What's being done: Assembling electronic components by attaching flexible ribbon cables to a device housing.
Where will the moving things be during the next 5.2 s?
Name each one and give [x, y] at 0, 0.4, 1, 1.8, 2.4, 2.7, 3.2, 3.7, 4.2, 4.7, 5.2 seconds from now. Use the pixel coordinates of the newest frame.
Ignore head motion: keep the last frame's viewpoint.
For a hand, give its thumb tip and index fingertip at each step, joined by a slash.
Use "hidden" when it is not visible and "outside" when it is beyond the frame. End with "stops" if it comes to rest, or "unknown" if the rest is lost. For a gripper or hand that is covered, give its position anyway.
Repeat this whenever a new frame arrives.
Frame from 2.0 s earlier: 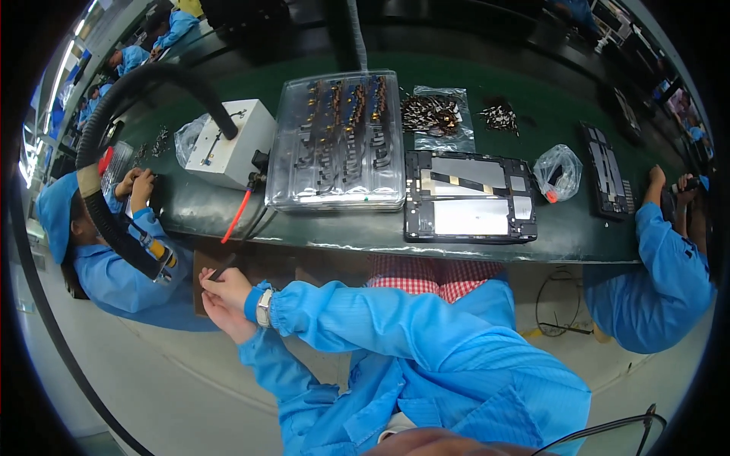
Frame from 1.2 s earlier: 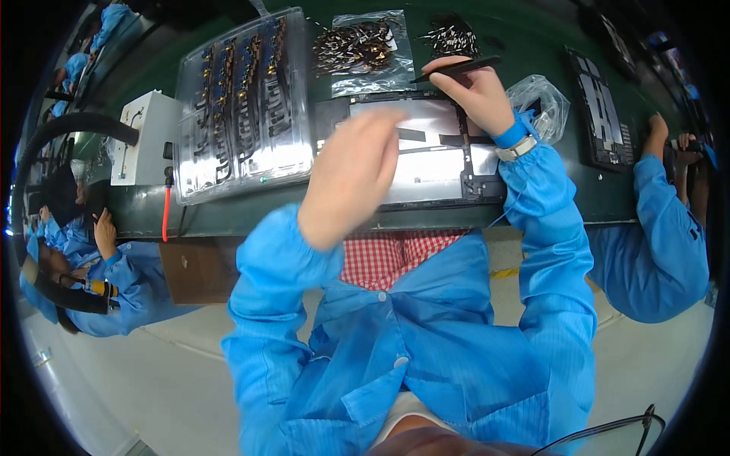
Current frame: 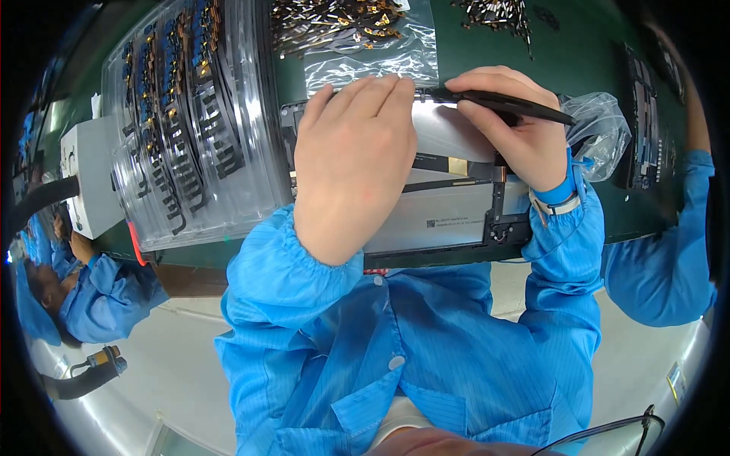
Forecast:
black tweezers: [508, 105] [513, 97] [592, 145] [550, 341] [434, 271] [457, 270] [416, 308] [410, 302] [408, 297] [403, 303] [432, 330]
black ribbon cable: hidden hidden hidden [125, 117] [370, 296] [399, 268] [417, 262] [398, 253] [373, 270] [364, 274] [380, 310]
thin adhesive backing strip: hidden hidden hidden hidden hidden hidden hidden [390, 263] [170, 280] hidden hidden
left hand: [394, 112]/[408, 82] [401, 126]/[403, 89] [121, 168]/[117, 154] [109, 116]/[112, 96] [365, 328]/[384, 333] [390, 301]/[401, 299] [371, 299]/[386, 294] [371, 295]/[381, 291] [175, 292]/[169, 289] [263, 296]/[235, 282] [362, 316]/[363, 310]
right hand: [466, 107]/[454, 87] [478, 105]/[472, 84] [539, 135]/[533, 109] [520, 348]/[522, 320] [373, 283]/[344, 259] [397, 269]/[389, 245] [398, 291]/[393, 272] [388, 284]/[381, 264] [391, 293]/[372, 277] [379, 294]/[358, 283] [386, 311]/[380, 298]

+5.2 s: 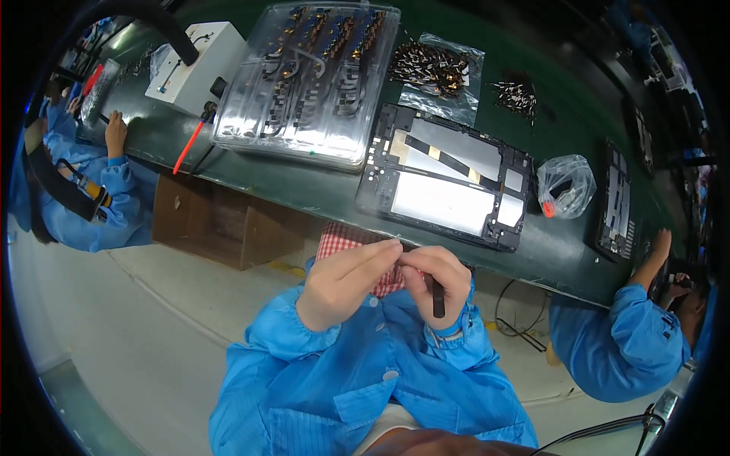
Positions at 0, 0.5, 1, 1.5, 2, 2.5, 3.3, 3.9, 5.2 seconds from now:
black tweezers: [437, 294] [461, 279] [449, 289] [454, 296] [536, 180] [469, 174] [531, 172] [537, 166] [569, 158]
black ribbon cable: [400, 260] [421, 235] [413, 240] [406, 255] [507, 153] [467, 132] [489, 157] [489, 154] [511, 159]
left hand: [382, 264]/[392, 246] [419, 241]/[412, 226] [402, 232]/[403, 223] [306, 152]/[309, 143] [416, 157]/[452, 111] [444, 124]/[459, 74] [438, 159]/[474, 125] [433, 166]/[459, 144] [457, 162]/[469, 161]
right hand: [399, 272]/[404, 248] [424, 244]/[430, 235] [414, 248]/[419, 237] [419, 256]/[423, 249] [519, 171]/[521, 158] [478, 162]/[474, 142] [530, 175]/[530, 162] [526, 164]/[532, 155] [542, 147]/[553, 135]

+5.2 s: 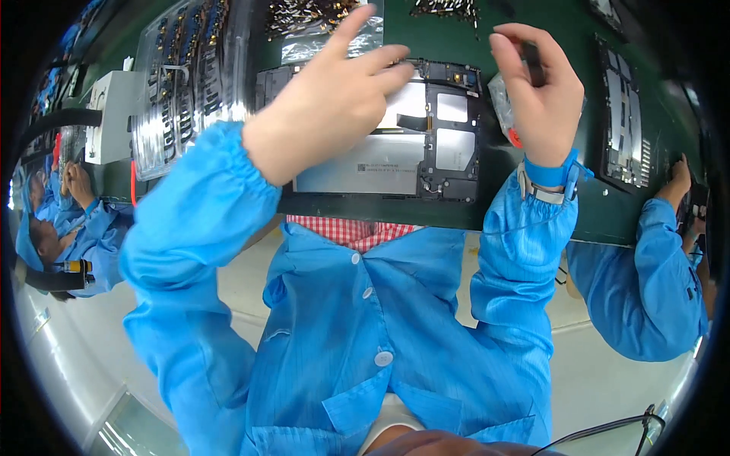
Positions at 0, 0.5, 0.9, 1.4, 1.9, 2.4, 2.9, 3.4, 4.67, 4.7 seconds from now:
black tweezers: [532, 63] [410, 85] [395, 99] [402, 106] [405, 97] [407, 89] [409, 81] [450, 138] outside outside
tablet housing: [376, 131] [370, 125] [359, 128] [355, 144] [421, 235] [522, 372] [349, 128] [340, 140] outside outside
black ribbon cable: [439, 82] hidden hidden hidden hidden hidden hidden [400, 80] hidden hidden
left hand: [368, 106]/[388, 99] [342, 154]/[350, 107] [337, 217]/[366, 196] [391, 208]/[389, 179] [425, 280]/[474, 272] [440, 308]/[484, 293] [381, 176]/[397, 164] [278, 207]/[270, 191] [448, 158]/[449, 146] [448, 162]/[451, 146]
right hand: [483, 54]/[498, 33] [427, 77]/[384, 51] [419, 89]/[385, 62] [427, 110]/[403, 72] [422, 50]/outside [571, 112]/[585, 62] [431, 92]/[408, 62] [456, 125]/[445, 78] outside outside

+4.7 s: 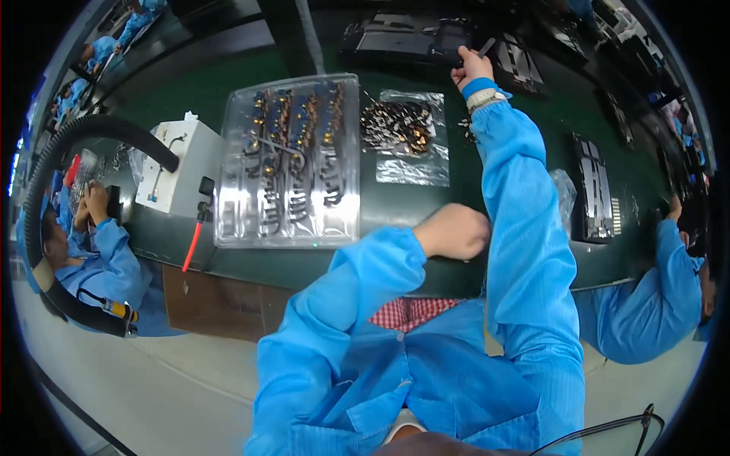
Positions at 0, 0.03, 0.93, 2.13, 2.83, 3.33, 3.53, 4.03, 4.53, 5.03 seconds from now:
black tweezers: [485, 48] [481, 47] [542, 224] [549, 133] [525, 129] [495, 178] [492, 190] [504, 182] [502, 181] [492, 184]
tablet housing: [408, 41] [405, 40] [374, 53] [374, 53] [374, 53] hidden hidden hidden hidden hidden
left hand: [485, 247]/[484, 239] [484, 250]/[484, 239] [477, 214]/[477, 217] [476, 207]/[482, 205] [481, 208]/[487, 208] [482, 206]/[483, 207] [482, 211]/[483, 211] [480, 243]/[487, 239] stops
right hand: [462, 47]/[469, 52] [453, 44]/[460, 50] [520, 224]/[511, 204] [533, 129]/[534, 122] [518, 134]/[525, 139] [490, 174]/[486, 162] [484, 184]/[477, 173] [489, 184]/[484, 170] [487, 185]/[486, 176] [482, 186]/[481, 175]

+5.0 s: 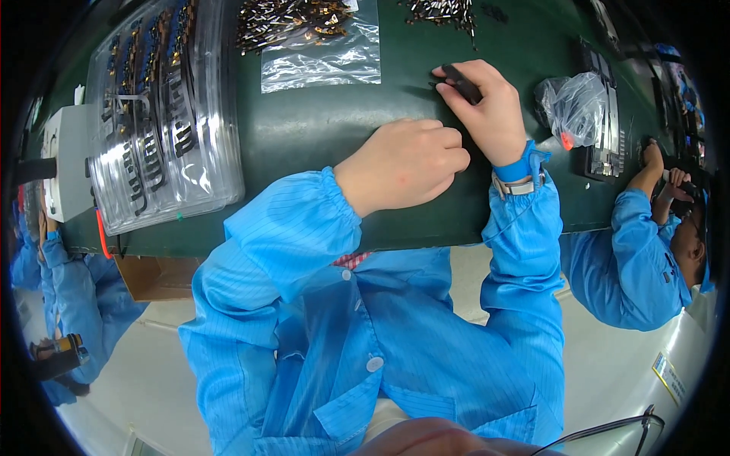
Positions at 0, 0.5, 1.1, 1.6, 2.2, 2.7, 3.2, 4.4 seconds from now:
black tweezers: [460, 83] [452, 72] [377, 4] outside [350, 62] [372, 31] [377, 21] [465, 124]
small black piece: [433, 82] hidden hidden hidden hidden hidden hidden [428, 104]
left hand: [441, 171]/[450, 166] [350, 81]/[343, 51] [348, 72]/[342, 35] [350, 76]/[338, 37] [345, 73]/[341, 35] [339, 80]/[335, 40] [340, 61]/[327, 24] [379, 45]/[411, 104]
right hand: [444, 86]/[443, 70] [436, 76]/[441, 68] [359, 28]/[371, 25] [357, 26]/[374, 22] [361, 61]/[356, 40] [362, 35]/[364, 24] [376, 37]/[386, 28] [443, 113]/[443, 99]

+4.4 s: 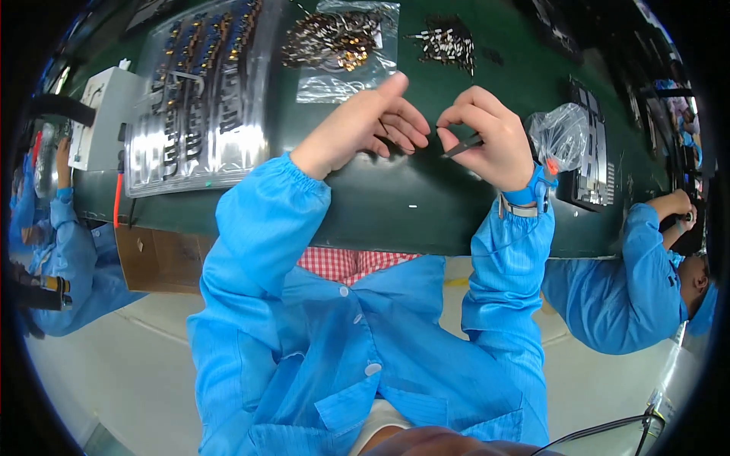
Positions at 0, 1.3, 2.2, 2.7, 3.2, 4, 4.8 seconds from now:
black tweezers: [463, 146] [481, 122] [474, 4] [538, 117] [638, 421] [655, 393] [660, 366]
left hand: [400, 76]/[421, 129] [422, 120]/[424, 120] [389, 80]/[401, 68] [381, 74]/[395, 56] outside outside [333, 261]/[464, 348]
right hand: [446, 136]/[447, 124] [435, 123]/[433, 113] [466, 20]/[464, 14] [501, 76]/[503, 61] unknown

